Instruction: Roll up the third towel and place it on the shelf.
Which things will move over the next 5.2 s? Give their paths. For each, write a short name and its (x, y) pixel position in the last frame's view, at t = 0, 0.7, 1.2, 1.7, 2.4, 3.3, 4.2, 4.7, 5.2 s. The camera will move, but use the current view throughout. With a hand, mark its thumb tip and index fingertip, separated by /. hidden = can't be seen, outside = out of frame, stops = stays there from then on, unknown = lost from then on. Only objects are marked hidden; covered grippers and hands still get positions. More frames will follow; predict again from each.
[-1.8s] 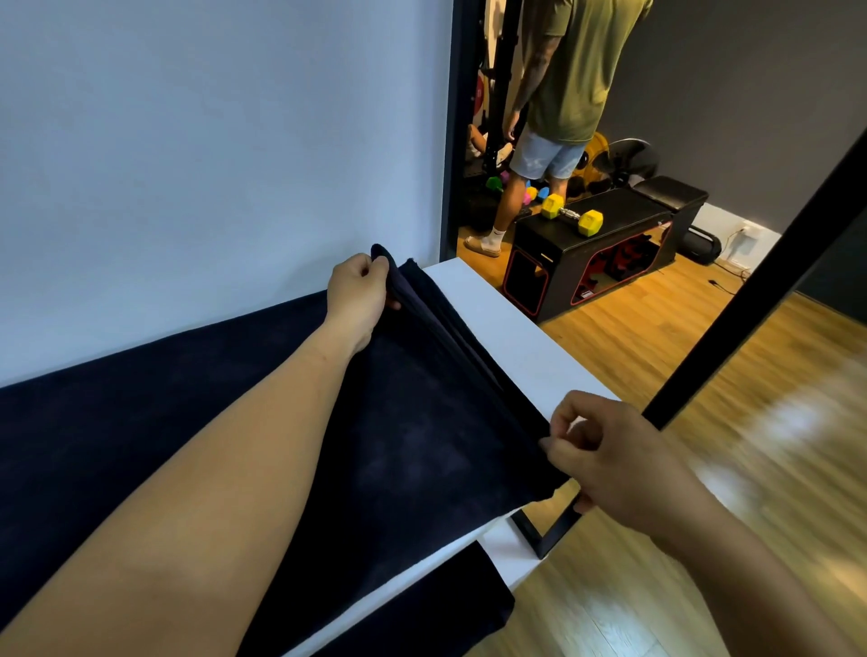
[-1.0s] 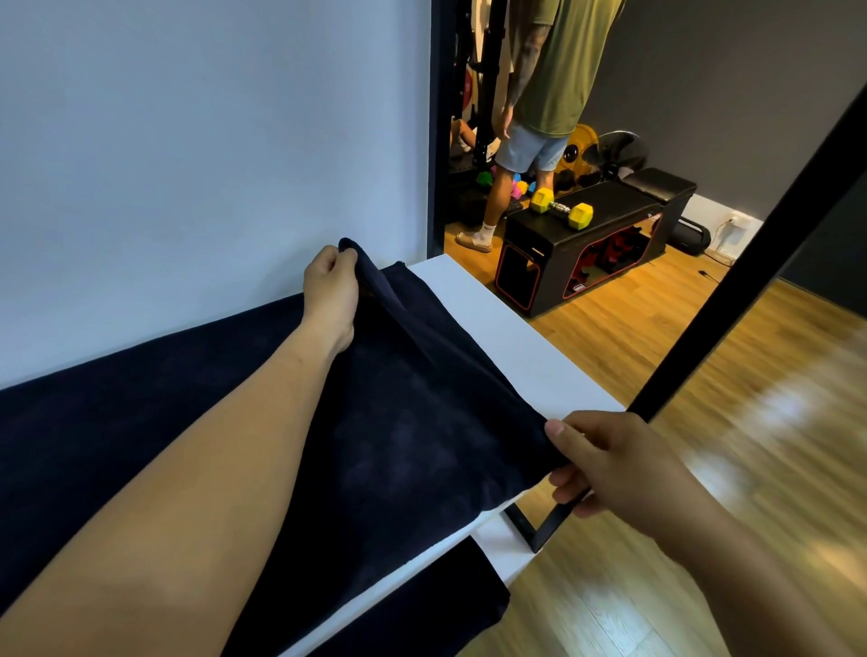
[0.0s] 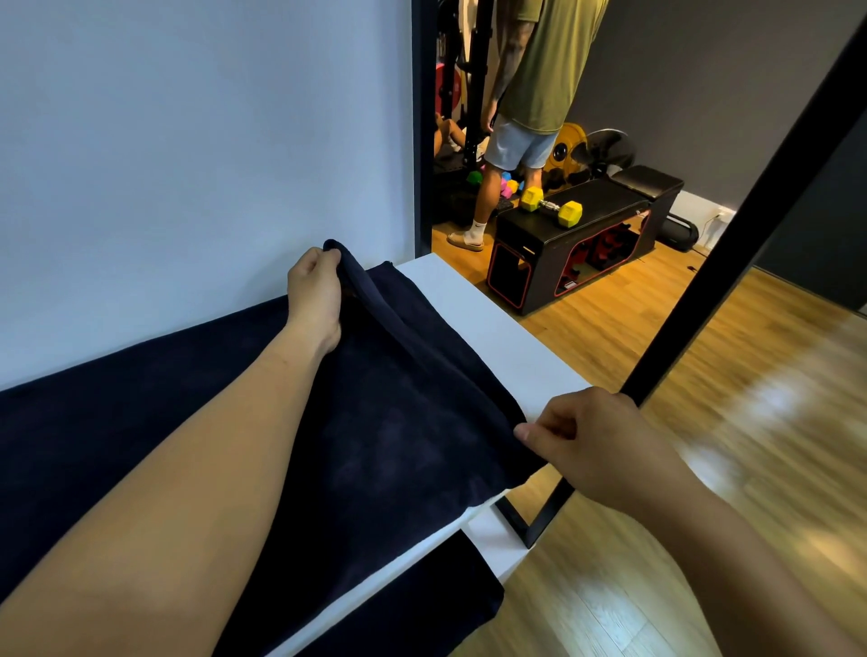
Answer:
dark navy towel: (309, 454) (309, 454) (304, 457) (298, 440) (268, 466) (288, 452) (331, 448) (327, 450) (344, 437)
left hand: (337, 258)/(326, 275) (341, 255)/(334, 275) (344, 270)/(360, 267) (319, 280)/(336, 249) (280, 310)/(284, 290) (348, 245)/(361, 245) (354, 241)/(360, 253) (369, 245)/(371, 252) (380, 257)/(365, 255)
right hand: (518, 417)/(548, 453) (521, 471)/(515, 469) (532, 444)/(529, 437) (507, 405)/(502, 372) (514, 437)/(493, 429) (517, 457)/(542, 468) (520, 443)/(520, 435) (527, 418)/(545, 430) (536, 433)/(559, 437)

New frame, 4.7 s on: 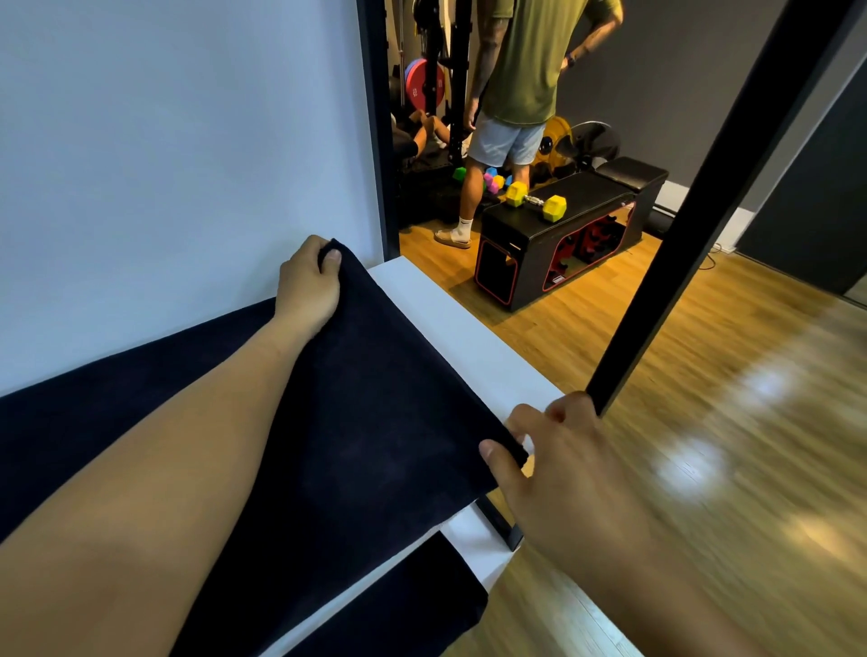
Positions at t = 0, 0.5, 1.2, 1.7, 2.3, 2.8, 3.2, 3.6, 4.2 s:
dark navy towel: (284, 467) (306, 452) (112, 564) (27, 594) outside (25, 580) (60, 524) (115, 493) (146, 476)
left hand: (332, 251)/(336, 258) (346, 263)/(331, 261) (83, 472)/(69, 425) outside outside (267, 427)/(264, 377) (356, 350)/(338, 311) (376, 340)/(347, 303) (376, 339)/(349, 303)
right hand: (485, 429)/(504, 441) (498, 443)/(521, 447) (254, 356)/(266, 317) (211, 365)/(276, 315) outside (250, 522)/(276, 420) (409, 458)/(439, 390) (463, 423)/(500, 438) (489, 444)/(488, 435)

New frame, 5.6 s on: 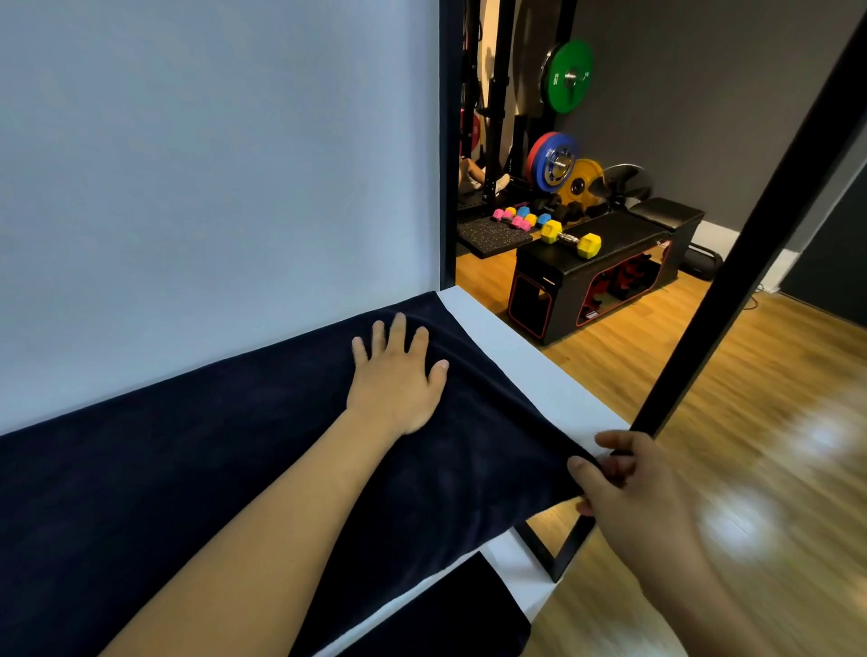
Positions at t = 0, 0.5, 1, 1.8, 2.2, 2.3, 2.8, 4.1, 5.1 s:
dark navy towel: (264, 461) (265, 470) (361, 492) (376, 481) (386, 483) (383, 469) (341, 473) (345, 472) (382, 495)
left hand: (441, 357)/(424, 326) (462, 374)/(432, 332) (442, 324)/(436, 322) (440, 293)/(428, 313) (421, 299)/(422, 306) (413, 296)/(413, 305) (398, 309)/(402, 303) (414, 303)/(407, 304) (423, 324)/(424, 311)
right hand: (568, 449)/(586, 443) (573, 453)/(577, 448) (553, 439)/(572, 468) (515, 495)/(521, 494) (538, 454)/(558, 462) (558, 440)/(583, 456) (553, 490)/(536, 480) (519, 472)/(521, 473) (504, 527)/(505, 496)

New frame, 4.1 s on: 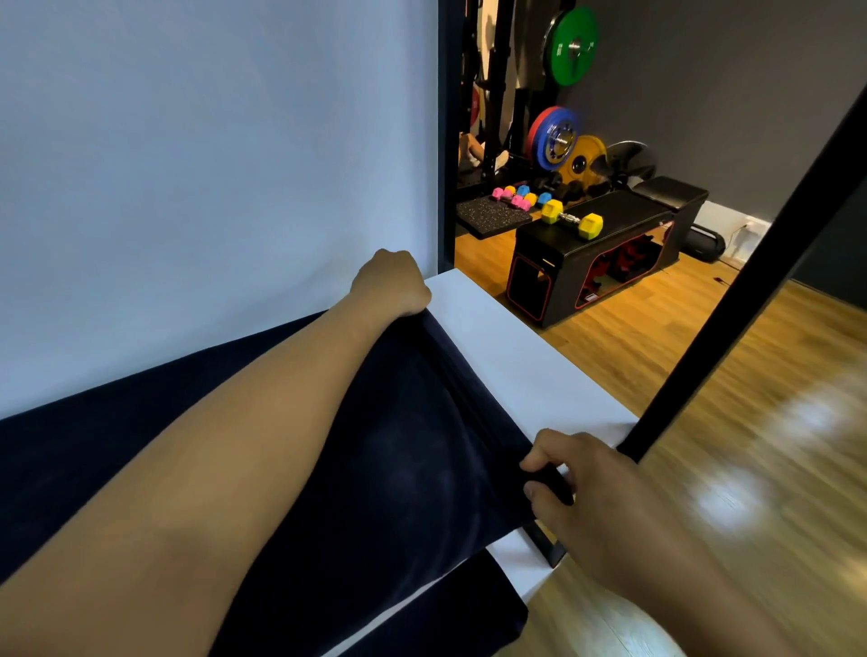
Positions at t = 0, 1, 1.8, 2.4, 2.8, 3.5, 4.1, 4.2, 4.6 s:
dark navy towel: (339, 467) (378, 491) (318, 481) (286, 491) (319, 482) (329, 491) (309, 486) (306, 486) (295, 490)
left hand: (411, 287)/(404, 289) (421, 310)/(421, 296) (386, 300)/(388, 269) (377, 293)/(356, 323) (402, 290)/(377, 300) (366, 305)/(369, 300) (387, 295)/(383, 288) (379, 299)/(378, 303) (380, 316)/(364, 335)
right hand: (523, 470)/(525, 472) (506, 526)/(507, 495) (519, 496)/(489, 470) (484, 474)/(512, 445) (476, 477)/(510, 425) (474, 490)/(495, 457) (485, 488)/(510, 458) (484, 489)/(508, 457) (498, 488)/(502, 456)

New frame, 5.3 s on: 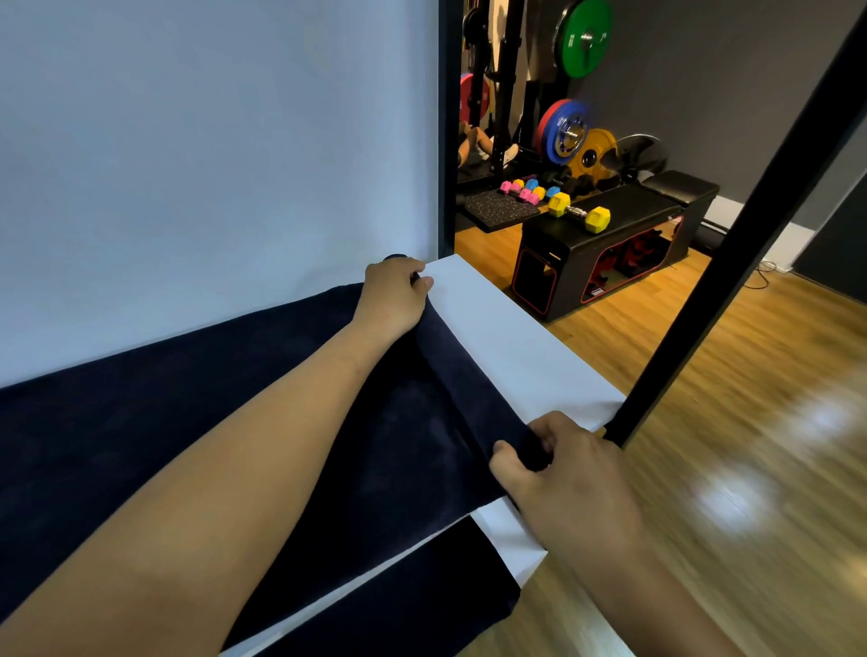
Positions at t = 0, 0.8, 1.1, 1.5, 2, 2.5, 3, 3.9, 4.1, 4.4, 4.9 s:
dark navy towel: (345, 440) (335, 439) (316, 445) (307, 444) (320, 450) (351, 439) (315, 444) (296, 445) (301, 445) (296, 453) (263, 461)
left hand: (421, 277)/(420, 281) (401, 276)/(373, 270) (383, 274)/(368, 278) (375, 272)/(368, 274) (386, 289)/(363, 279) (392, 262)/(373, 258) (371, 273)/(385, 243) (352, 298)/(378, 296) (345, 302)/(399, 305) (326, 302)/(383, 285) (310, 325)/(334, 293)
right hand: (497, 434)/(519, 444) (464, 482)/(488, 454) (473, 455)/(496, 448) (454, 493)/(456, 473) (431, 446)/(444, 429) (481, 424)/(499, 383) (477, 453)/(461, 419) (468, 418)/(488, 371) (462, 418)/(475, 388) (449, 454)/(465, 399) (427, 473)/(416, 426)

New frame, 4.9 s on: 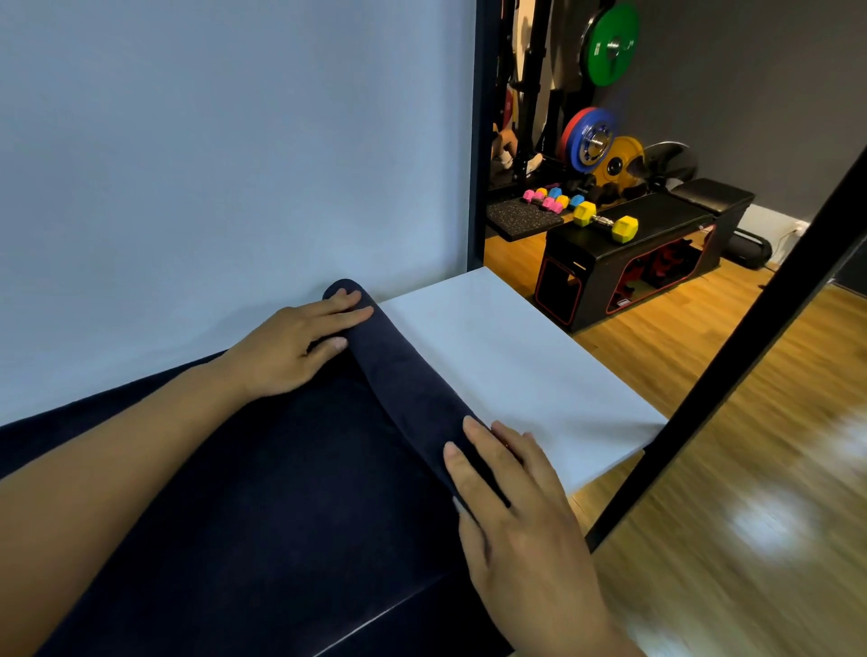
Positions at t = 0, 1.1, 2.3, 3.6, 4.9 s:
dark navy towel: (298, 474) (321, 475) (310, 482) (308, 480) (304, 464)
left hand: (343, 338)/(367, 307) (350, 334)/(401, 339) (337, 338)/(383, 306) (346, 340)/(376, 320) (339, 368)/(395, 325)
right hand: (462, 493)/(450, 445) (466, 483)/(494, 392) (500, 511)/(480, 429) (435, 494)/(438, 461) (428, 474)/(421, 424)

